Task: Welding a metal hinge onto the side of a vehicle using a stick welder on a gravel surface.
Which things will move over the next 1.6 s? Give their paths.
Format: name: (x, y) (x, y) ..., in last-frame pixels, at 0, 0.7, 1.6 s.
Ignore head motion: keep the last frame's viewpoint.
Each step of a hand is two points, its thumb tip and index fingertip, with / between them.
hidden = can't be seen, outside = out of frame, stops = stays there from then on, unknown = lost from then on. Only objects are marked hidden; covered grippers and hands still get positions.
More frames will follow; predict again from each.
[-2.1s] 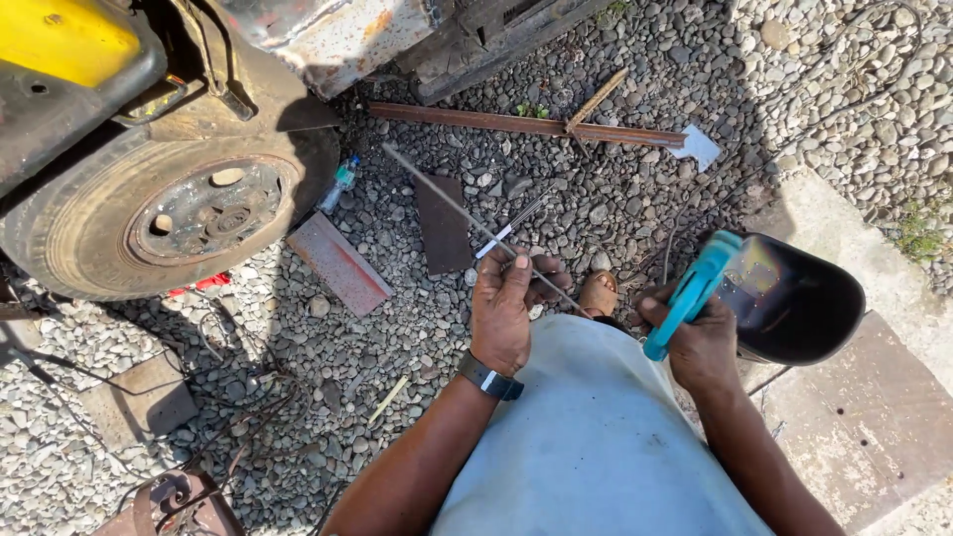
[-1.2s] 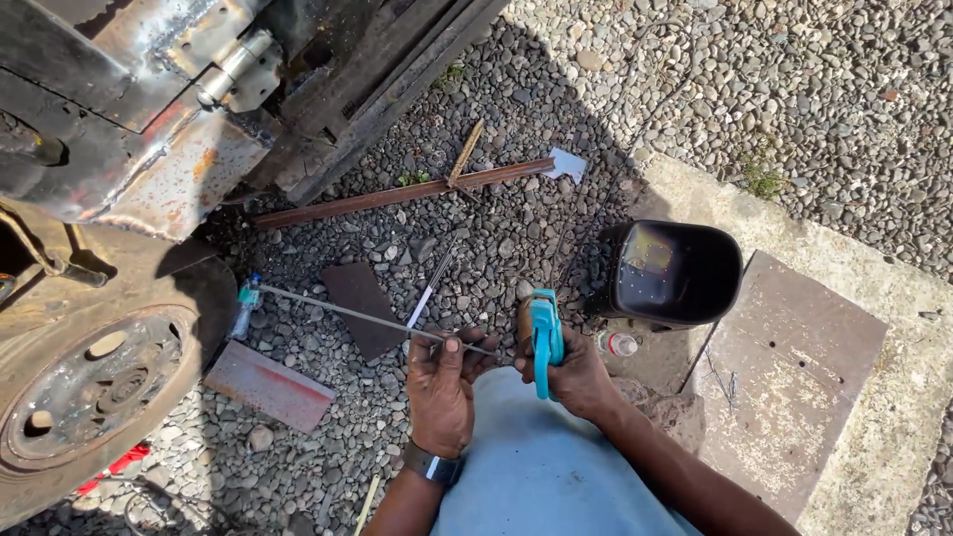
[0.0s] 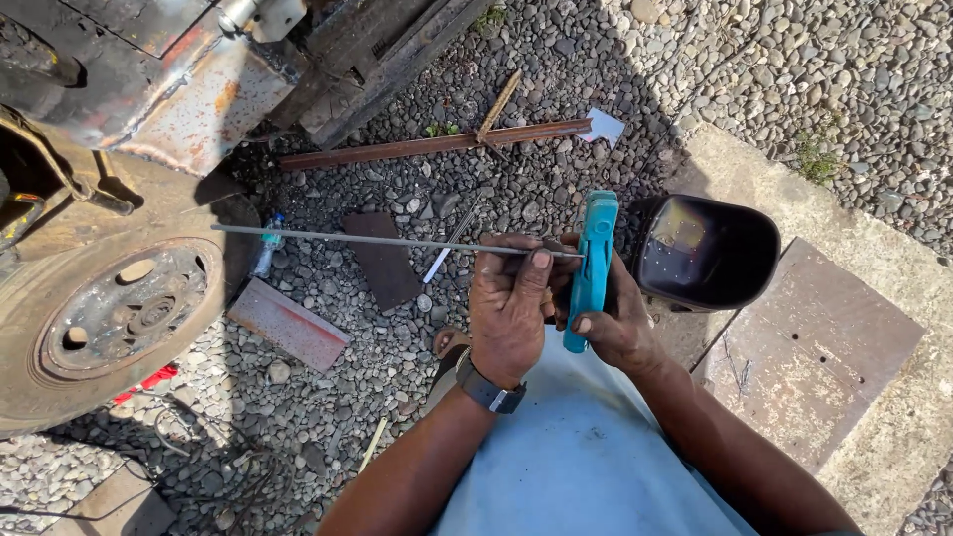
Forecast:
turquoise electrode holder: (593, 270) (585, 278) (572, 284)
grey welding rod: (396, 241) (341, 235) (339, 244)
left hand: (537, 254)/(540, 246) (508, 220)/(511, 213) (541, 231)/(539, 219)
right hand: (578, 329)/(568, 232) (571, 310)/(553, 273) (545, 326)/(542, 294)

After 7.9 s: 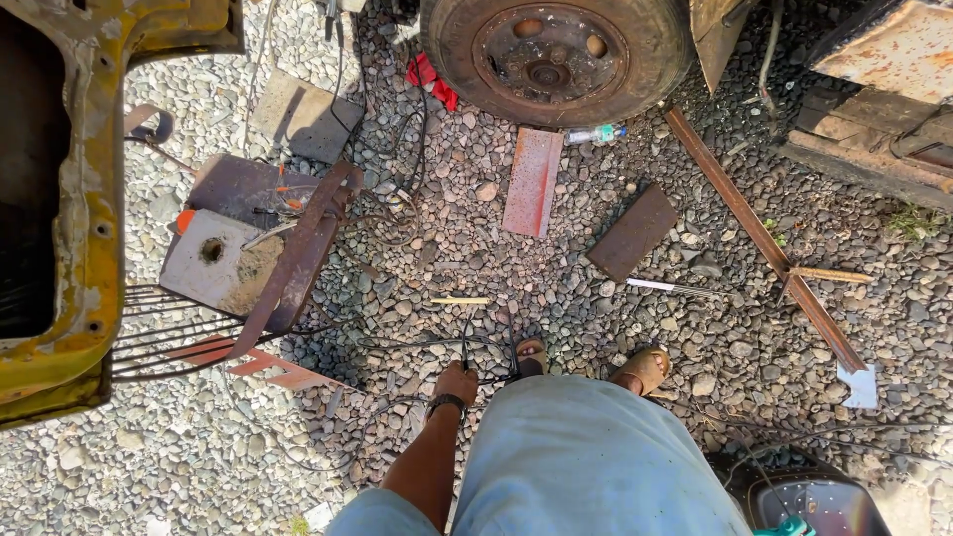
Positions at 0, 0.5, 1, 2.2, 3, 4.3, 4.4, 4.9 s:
turquoise electrode holder: hidden hidden (848, 429) (796, 511) (774, 505) (792, 495) (798, 495) outside
thin black ground cable: (465, 350) (469, 362) (493, 344) (457, 345) (450, 352) stops
left hand: (467, 383)/(471, 377) (482, 381)/(470, 382) (508, 366)/(498, 363) (470, 361)/(461, 363) (460, 370)/(446, 366) (467, 367)/(457, 365) stops

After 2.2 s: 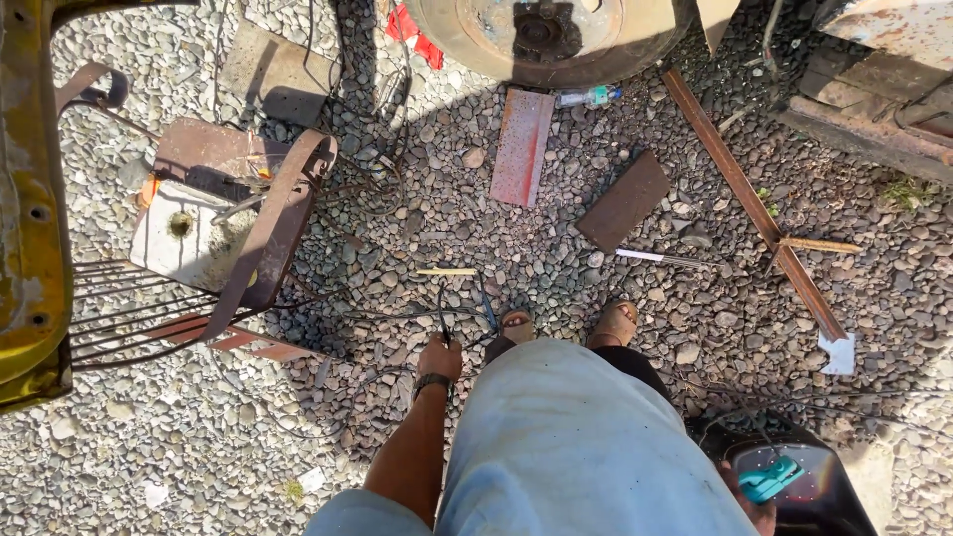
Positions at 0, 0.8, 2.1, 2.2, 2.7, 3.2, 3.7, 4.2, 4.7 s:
turquoise electrode holder: (768, 481) (748, 477) (767, 468) (772, 468) outside outside outside outside outside
grey welding rod: hidden hidden hidden hidden (819, 474) (855, 514) outside outside outside
black electrode holder cable: hidden hidden hidden hidden (705, 451) (743, 451) outside outside outside
thin black ground cable: (444, 323) (436, 329) (446, 326) (444, 327) (441, 330) (504, 271) (707, 242) (736, 222) (935, 276)
left hand: (457, 339)/(448, 340) (446, 348)/(433, 343) (454, 345)/(444, 341) (453, 344)/(444, 341) (454, 345)/(439, 339) (516, 289)/(504, 284) (710, 259)/(695, 257) (747, 239)/(723, 225) (937, 286)/(913, 267)
right hand: (723, 497)/(742, 494) (706, 456)/(724, 491) (724, 449)/(738, 483) (729, 451)/(740, 483) (799, 515)/(777, 528) outside outside unknown

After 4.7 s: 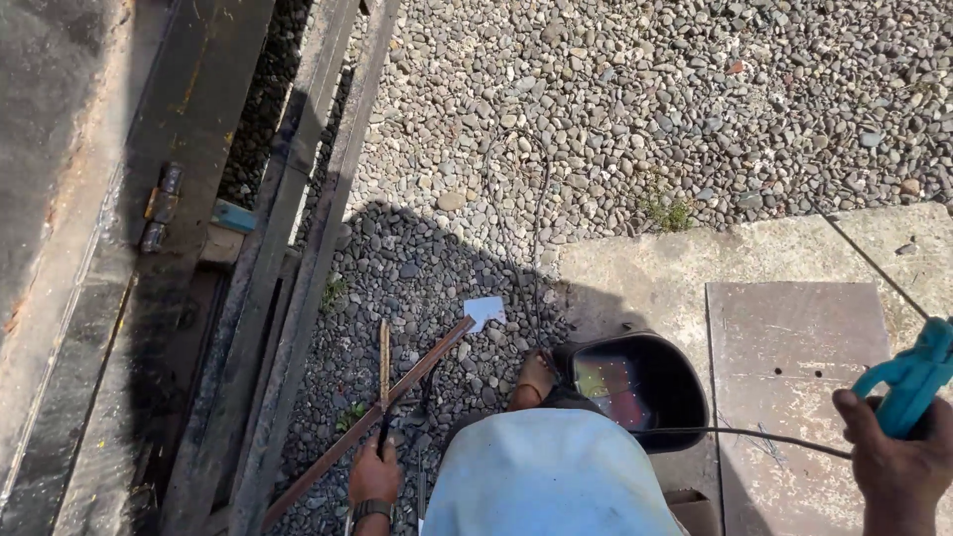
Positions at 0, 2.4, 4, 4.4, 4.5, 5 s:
turquoise electrode holder: (914, 378) hidden hidden outside outside outside
grey welding rod: (874, 266) hidden hidden outside outside hidden
black electrode holder cable: (737, 432) hidden hidden outside outside outside
thin black ground cable: (384, 429) hidden hidden outside stops
left hand: (391, 441)/(379, 442) outside unknown

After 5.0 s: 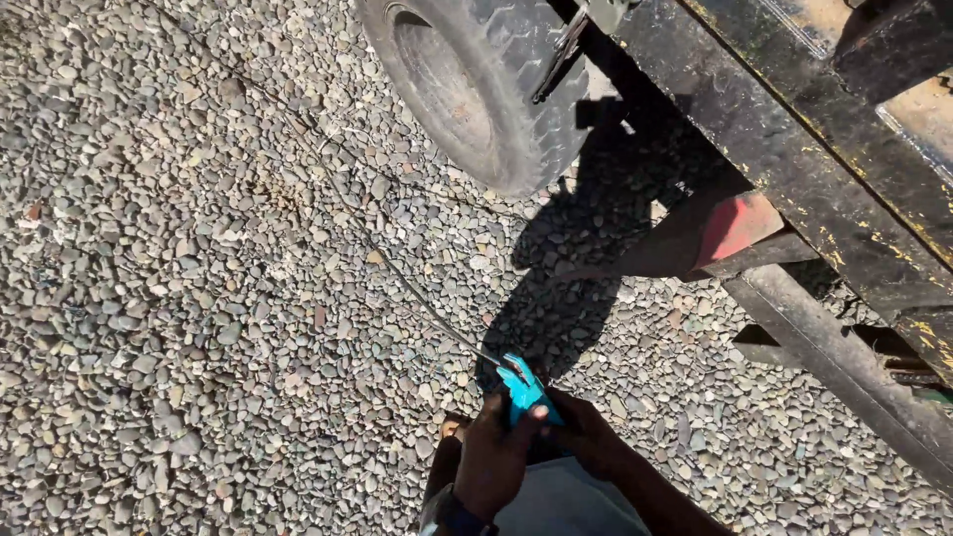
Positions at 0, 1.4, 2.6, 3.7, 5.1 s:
turquoise electrode holder: (526, 392) (791, 296) (711, 268) (708, 252) (705, 245)
grey welding rod: hidden (754, 124) (716, 115) (718, 115) (710, 112)
black electrode holder cable: (410, 290) (562, 233) (518, 252) (522, 240) (522, 243)
left hand: (534, 408)/(531, 404) (613, 421)/(600, 400) (401, 478)/(396, 474) (385, 486)/(382, 484) (388, 481)/(385, 480)
right hand: (537, 430)/(530, 401) (729, 291)/(738, 281) (672, 283)/(659, 303) (668, 268)/(656, 284) (665, 261)/(654, 273)

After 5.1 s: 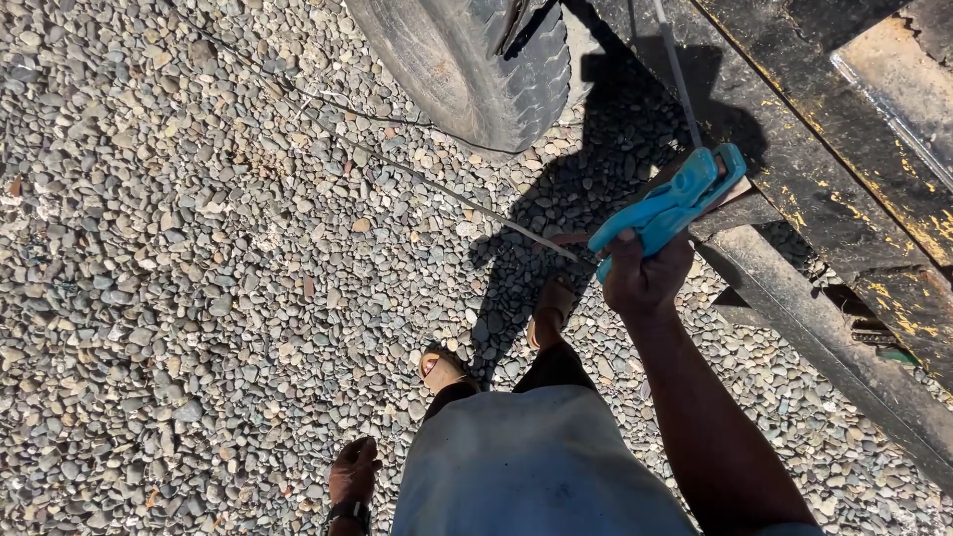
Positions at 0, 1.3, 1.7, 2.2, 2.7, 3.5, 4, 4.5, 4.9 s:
turquoise electrode holder: (669, 210) (685, 216) (673, 202) (672, 201) (709, 204) (677, 224) (677, 211) stops
grey welding rod: (676, 67) (704, 75) (683, 65) (682, 65) (737, 61) (690, 76) (694, 69) (688, 68) (686, 68)
right hand: (627, 227)/(618, 239) (638, 233)/(631, 256) (629, 220)/(621, 238) (629, 219)/(623, 240) (669, 218)/(639, 223) (626, 244)/(614, 260) (631, 229)/(616, 248) (628, 230)/(610, 248) (624, 227)/(607, 247)

